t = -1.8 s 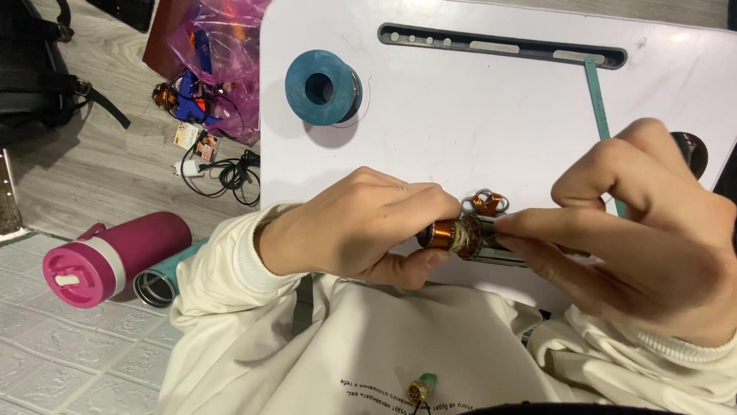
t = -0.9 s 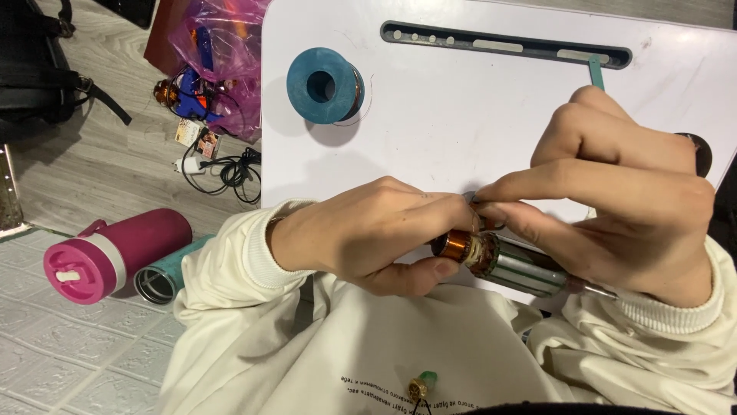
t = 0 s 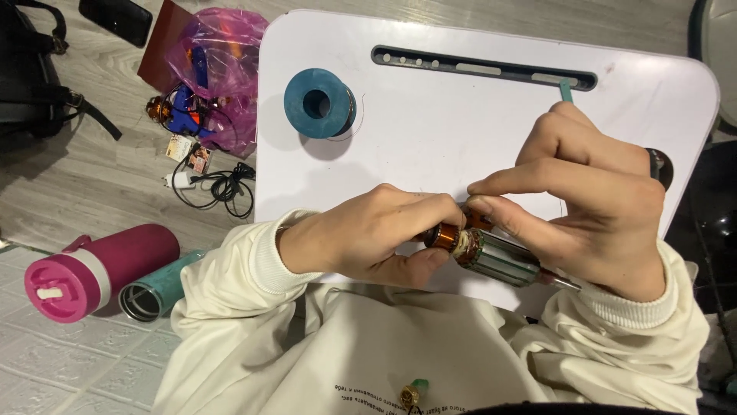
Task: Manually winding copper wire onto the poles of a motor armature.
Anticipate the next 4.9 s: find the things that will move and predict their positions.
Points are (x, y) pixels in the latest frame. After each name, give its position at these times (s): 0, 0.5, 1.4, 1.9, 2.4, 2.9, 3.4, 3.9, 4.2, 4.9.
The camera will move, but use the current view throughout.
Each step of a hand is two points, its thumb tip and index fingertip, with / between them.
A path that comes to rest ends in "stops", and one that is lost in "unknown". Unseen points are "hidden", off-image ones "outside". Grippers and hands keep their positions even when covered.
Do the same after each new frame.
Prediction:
motor armature with copper commutator: (500, 258) (491, 245) (449, 127) (460, 114) (458, 106) (487, 134) (494, 189) (512, 199) (511, 212) (500, 162)
left hand: (440, 257)/(453, 234) (444, 242)/(445, 225) (392, 137)/(415, 130) (414, 119)/(429, 127) (413, 108)/(438, 127) (429, 148)/(448, 139) (417, 204)/(451, 173) (454, 227)/(456, 186) (456, 234)/(458, 198) (436, 180)/(444, 156)
right hand: (470, 206)/(483, 190) (472, 177)/(482, 165) (452, 173)/(449, 158) (432, 161)/(422, 156) (430, 162)/(419, 157) (442, 192)/(431, 186) (471, 222)/(476, 194) (514, 250)/(529, 238) (480, 220)/(495, 179) (474, 217)/(488, 202)

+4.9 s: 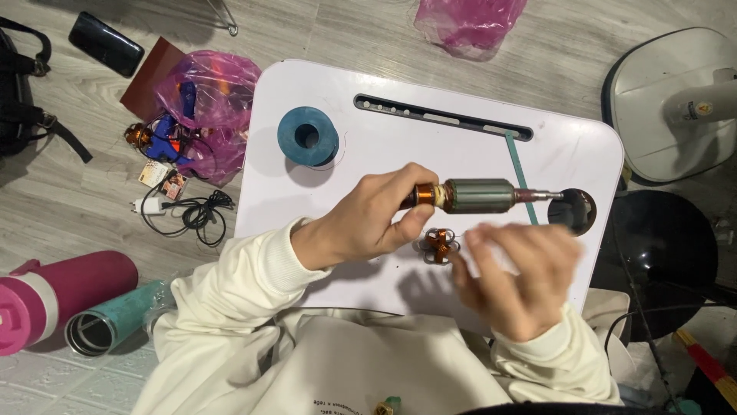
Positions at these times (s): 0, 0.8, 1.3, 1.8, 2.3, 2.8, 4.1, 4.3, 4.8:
motor armature with copper commutator: (479, 196) (481, 206) (471, 235) (462, 217) (463, 204) (465, 208) (469, 230) (472, 233) (482, 229)
left hand: (428, 209)/(433, 191) (426, 216)/(433, 197) (426, 237)/(435, 228) (427, 215)/(449, 190) (433, 205)/(447, 184) (440, 206)/(462, 189) (446, 226)/(451, 192) (449, 237)/(464, 201) (450, 244)/(441, 217)
right hand: (457, 242)/(471, 228) (523, 261)/(525, 251) (454, 251)/(462, 210) (454, 220)/(467, 190) (457, 202)/(474, 175) (459, 206)/(478, 186) (444, 236)/(479, 205) (451, 243)/(483, 210) (472, 230)/(488, 200)

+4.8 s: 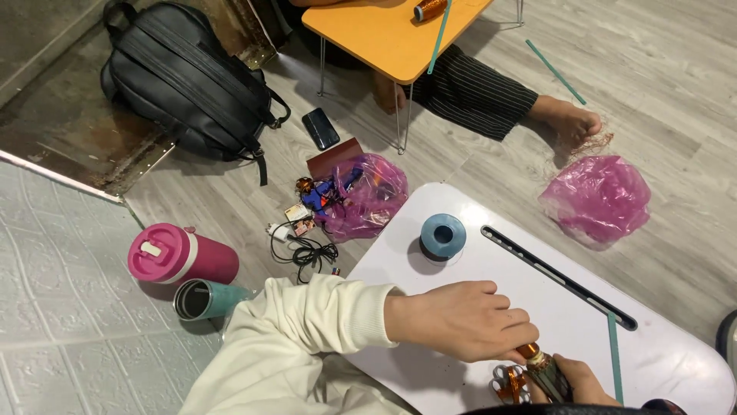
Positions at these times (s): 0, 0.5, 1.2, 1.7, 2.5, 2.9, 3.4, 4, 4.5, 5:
motor armature with copper commutator: (548, 377) (551, 375) (548, 380) (545, 378) (547, 374) (556, 367) (545, 371) (532, 376) (542, 384) (533, 371)
left hand: (522, 356)/(519, 332) (524, 358)/(531, 333) (511, 347)/(524, 340) (513, 361)/(516, 341) (512, 366)/(529, 334) (539, 352)/(550, 325) (547, 362)/(567, 331) (527, 367)/(543, 343) (515, 369)/(533, 356) (504, 366)/(523, 356)
right hand: (533, 383)/(560, 362) (533, 376)/(557, 358) (519, 392)/(541, 345) (511, 382)/(536, 354) (512, 372)/(547, 350) (538, 360)/(549, 341) (553, 361)/(549, 363) (530, 380)/(529, 370) (515, 377)/(530, 361) (510, 370)/(507, 351)

